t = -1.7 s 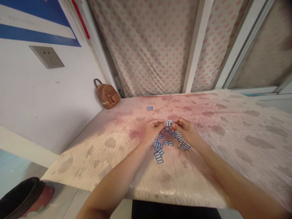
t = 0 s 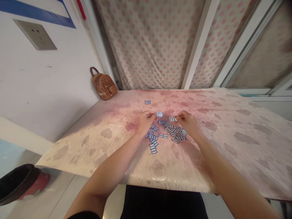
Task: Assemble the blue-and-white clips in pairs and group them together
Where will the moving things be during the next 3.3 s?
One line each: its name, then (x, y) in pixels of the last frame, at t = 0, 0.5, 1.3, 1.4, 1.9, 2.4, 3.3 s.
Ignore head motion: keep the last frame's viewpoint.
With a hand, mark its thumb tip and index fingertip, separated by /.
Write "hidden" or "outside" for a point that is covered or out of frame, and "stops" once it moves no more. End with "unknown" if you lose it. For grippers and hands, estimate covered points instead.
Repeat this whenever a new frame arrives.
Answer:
blue-and-white striped clip: (160, 114) (159, 114) (159, 113) (159, 113) (159, 114) (163, 118) (167, 123)
blue-and-white striped clip: (173, 119) (176, 122) hidden hidden hidden (169, 123) (170, 119)
left hand: (157, 114)/(158, 115) (156, 113)/(157, 113) (155, 113)/(156, 114) (155, 113)/(156, 114) (156, 113)/(157, 114) (160, 116)/(160, 117) (166, 121)/(165, 122)
right hand: (177, 118)/(177, 119) (171, 121)/(169, 118) (169, 126)/(170, 125) (169, 125)/(170, 125) (169, 126)/(171, 126) (171, 120)/(170, 121) (171, 118)/(170, 117)

